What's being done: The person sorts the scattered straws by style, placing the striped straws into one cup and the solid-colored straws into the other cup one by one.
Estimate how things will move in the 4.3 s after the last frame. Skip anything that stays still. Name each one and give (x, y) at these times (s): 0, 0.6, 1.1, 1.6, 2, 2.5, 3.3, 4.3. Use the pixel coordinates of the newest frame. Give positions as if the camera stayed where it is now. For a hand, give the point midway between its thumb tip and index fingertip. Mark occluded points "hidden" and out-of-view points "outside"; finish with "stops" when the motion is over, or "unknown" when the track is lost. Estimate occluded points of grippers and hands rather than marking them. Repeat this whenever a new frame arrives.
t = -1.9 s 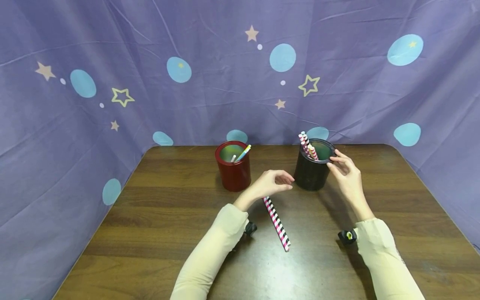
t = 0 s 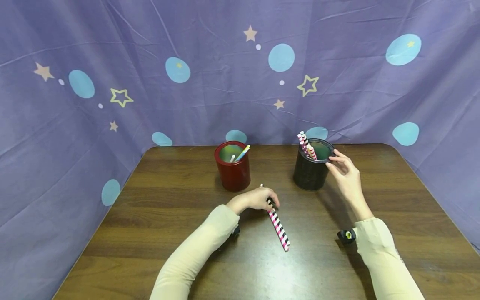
black-and-white striped straw: (276, 215) (276, 214) (278, 214) (279, 213) (281, 212) (284, 212) (292, 197) (290, 172)
left hand: (270, 209) (270, 210) (272, 209) (271, 209) (272, 209) (274, 207) (283, 197) (282, 179)

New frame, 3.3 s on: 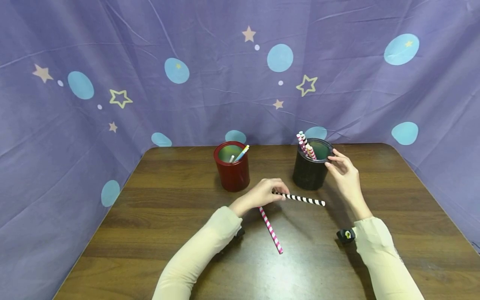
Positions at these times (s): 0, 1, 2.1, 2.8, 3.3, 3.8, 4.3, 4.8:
black-and-white striped straw: (292, 197) (289, 172) (284, 145) (291, 138) (298, 138) (301, 139) (307, 149) (307, 149)
left hand: (282, 197) (281, 179) (281, 147) (288, 140) (294, 140) (297, 143) (295, 150) (287, 159)

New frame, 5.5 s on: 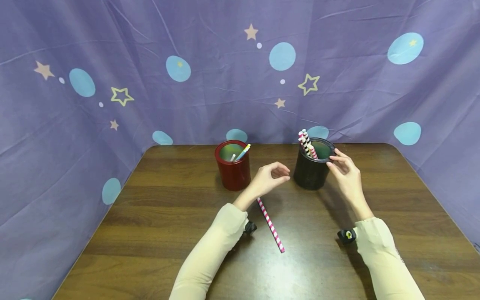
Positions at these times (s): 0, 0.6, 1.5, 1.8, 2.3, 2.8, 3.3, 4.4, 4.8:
pink-and-white striped straw: (268, 219) (268, 219) (268, 219) (268, 219) (269, 219) (269, 219) (270, 219) (279, 194) (282, 184)
left hand: (284, 175) (277, 194) (262, 212) (261, 214) (261, 216) (261, 218) (261, 217) (270, 195) (273, 187)

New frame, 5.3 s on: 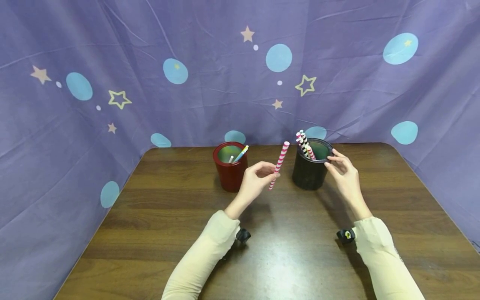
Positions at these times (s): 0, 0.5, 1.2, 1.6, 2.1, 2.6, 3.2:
pink-and-white striped straw: (279, 166) (279, 153) (282, 137) (290, 135) (297, 136) (303, 145) (307, 150)
left hand: (272, 172) (276, 159) (281, 141) (287, 137) (294, 138) (298, 143) (295, 151)

